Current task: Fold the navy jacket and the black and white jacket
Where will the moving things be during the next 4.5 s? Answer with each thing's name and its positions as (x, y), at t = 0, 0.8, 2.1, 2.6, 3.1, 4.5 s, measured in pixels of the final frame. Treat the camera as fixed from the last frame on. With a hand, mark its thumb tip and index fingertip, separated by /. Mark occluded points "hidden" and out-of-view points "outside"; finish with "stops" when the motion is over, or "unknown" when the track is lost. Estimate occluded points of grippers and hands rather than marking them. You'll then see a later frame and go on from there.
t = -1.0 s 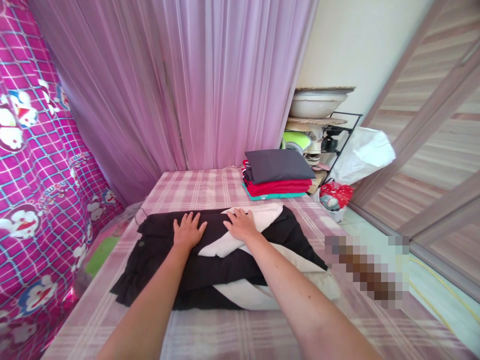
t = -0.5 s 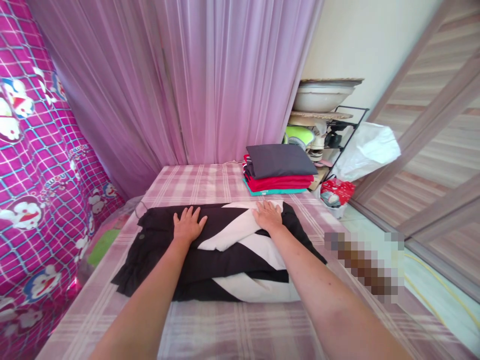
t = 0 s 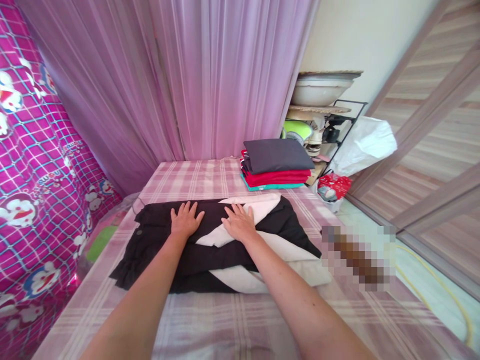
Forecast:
left hand: (201, 213)/(194, 204) (218, 233)/(213, 220) unknown
right hand: (222, 219)/(223, 209) (249, 220)/(249, 211) (231, 223)/(232, 213) (231, 223)/(232, 213) (232, 224)/(232, 213) (161, 209)/(159, 205)

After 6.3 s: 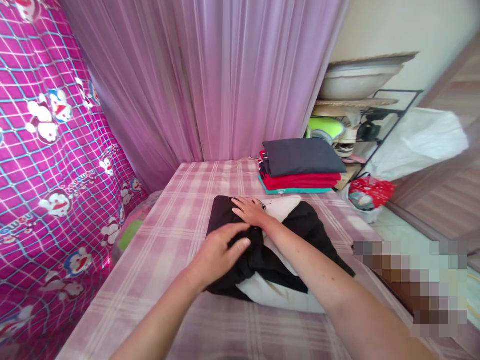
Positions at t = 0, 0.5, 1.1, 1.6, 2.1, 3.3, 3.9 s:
black and white jacket: (266, 252) (264, 249) (261, 250) (263, 247) (215, 219) (224, 229) (228, 228)
left hand: (246, 240)/(249, 226) (256, 267)/(250, 236) (234, 229)/(239, 224) (224, 224)/(205, 206) (193, 240)/(168, 237) (192, 226)/(185, 224) (221, 227)/(222, 216)
right hand: (234, 210)/(231, 200) (233, 195)/(230, 191) (268, 202)/(272, 192) (293, 209)/(294, 202) (218, 172)/(215, 159) (257, 211)/(257, 211) (225, 225)/(220, 210)

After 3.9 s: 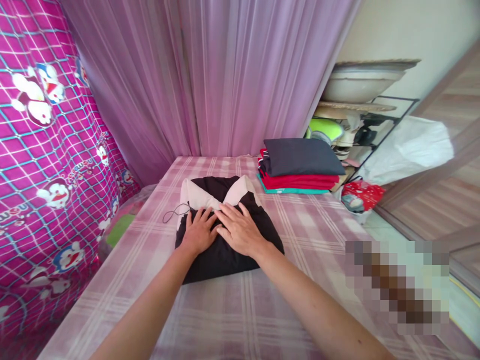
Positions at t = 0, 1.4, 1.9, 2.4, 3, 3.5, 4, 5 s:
black and white jacket: (227, 226) (220, 227) (224, 228) (226, 226) (229, 237) (222, 211) (221, 215) (226, 215)
left hand: (219, 225)/(220, 213) (246, 237)/(243, 221) (208, 268)/(206, 236) (189, 274)/(199, 250) (175, 232)/(185, 230) (203, 178)/(202, 173) (218, 198)/(216, 193) (217, 199)/(216, 195)
right hand: (224, 223)/(219, 208) (246, 243)/(240, 226) (255, 265)/(245, 233) (274, 257)/(258, 241) (278, 222)/(267, 220) (242, 181)/(245, 179) (225, 175)/(225, 171) (253, 197)/(259, 196)

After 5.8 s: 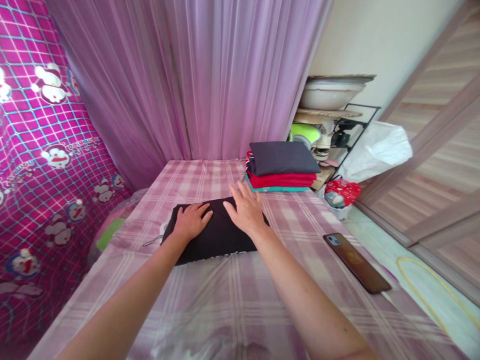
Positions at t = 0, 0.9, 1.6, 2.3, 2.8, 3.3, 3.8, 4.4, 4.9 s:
black and white jacket: (217, 229) (217, 228) (256, 235) (252, 234) stops
left hand: (212, 212)/(211, 205) (181, 215)/(172, 211) (217, 225)/(205, 207) (185, 213)/(180, 204) (183, 204)/(176, 198) unknown
right hand: (231, 203)/(235, 189) (248, 209)/(252, 215) (285, 210)/(293, 201) (245, 218)/(243, 209) (243, 212)/(241, 205) stops

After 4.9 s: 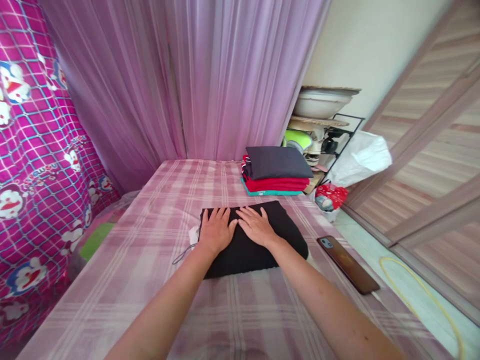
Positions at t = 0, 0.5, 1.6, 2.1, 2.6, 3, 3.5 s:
black and white jacket: (250, 238) (250, 238) (248, 238) (248, 237) (245, 223) stops
left hand: (236, 219)/(232, 209) (233, 226)/(227, 215) (206, 227)/(189, 222) (205, 224)/(195, 210) (205, 210)/(199, 201) (238, 212)/(232, 202) unknown
right hand: (240, 218)/(236, 211) (257, 215)/(252, 209) (278, 216)/(283, 223) (281, 217)/(284, 223) (276, 210)/(281, 215) (277, 210)/(282, 216) (261, 212)/(261, 203)

